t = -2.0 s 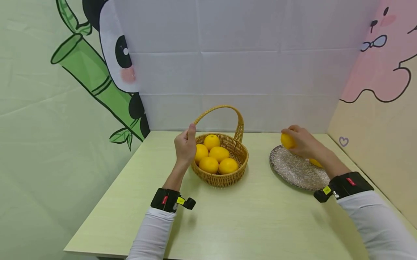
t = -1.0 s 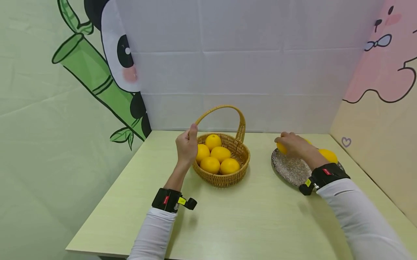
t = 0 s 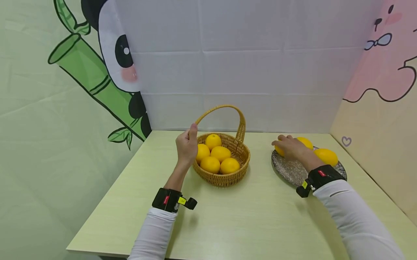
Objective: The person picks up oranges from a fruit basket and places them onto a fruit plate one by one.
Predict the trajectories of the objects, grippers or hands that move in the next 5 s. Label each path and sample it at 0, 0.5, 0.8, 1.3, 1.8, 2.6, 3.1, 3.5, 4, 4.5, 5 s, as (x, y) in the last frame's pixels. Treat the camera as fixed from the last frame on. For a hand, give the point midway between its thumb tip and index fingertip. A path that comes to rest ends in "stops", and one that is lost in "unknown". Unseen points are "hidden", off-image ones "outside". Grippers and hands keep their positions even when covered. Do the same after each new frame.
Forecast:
right hand: (273, 150) (272, 150) (270, 148) (271, 142) (273, 140) (253, 144) (238, 148) (226, 152) (217, 160) (215, 163) (215, 167)

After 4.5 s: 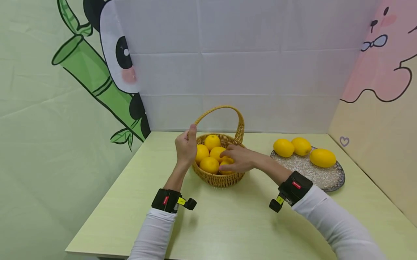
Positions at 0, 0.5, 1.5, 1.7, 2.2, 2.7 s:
yellow orange: (228, 167) (228, 167) (228, 166) (229, 166) (232, 164) (233, 160)
right hand: (214, 163) (214, 166) (216, 167) (217, 166) (219, 163) (222, 157)

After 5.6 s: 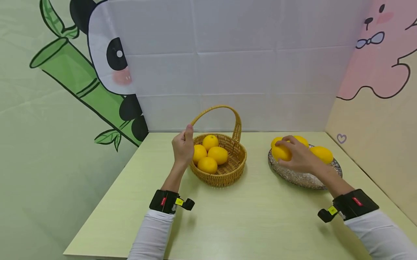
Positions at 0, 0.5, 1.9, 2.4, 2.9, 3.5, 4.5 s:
right hand: (271, 153) (271, 157) (268, 159) (269, 159) (270, 160) (267, 152) (242, 150)

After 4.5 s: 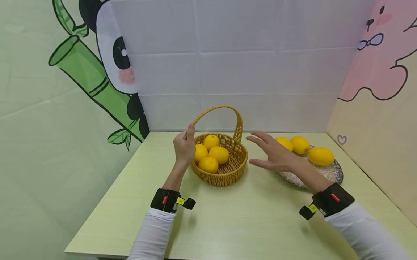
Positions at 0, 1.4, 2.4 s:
right hand: (243, 150) (206, 154) (205, 154)

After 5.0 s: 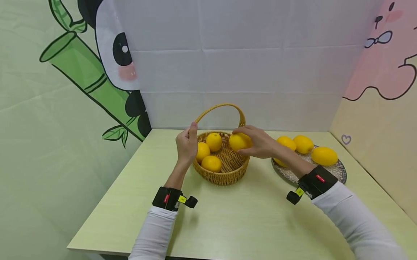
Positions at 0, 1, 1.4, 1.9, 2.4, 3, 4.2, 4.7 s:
yellow orange: (240, 142) (264, 153) (284, 153) (305, 158) (315, 166) (321, 173) (329, 181) (331, 181)
right hand: (229, 142) (255, 150) (274, 150) (293, 155) (303, 162) (309, 174) (316, 182) (318, 182)

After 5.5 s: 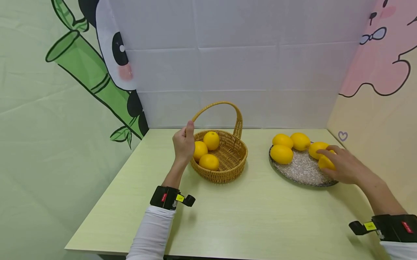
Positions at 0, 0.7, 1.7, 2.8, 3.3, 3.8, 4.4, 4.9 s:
right hand: (312, 161) (302, 152) (269, 147) (224, 154) (210, 154) (200, 157) (195, 160) (194, 161)

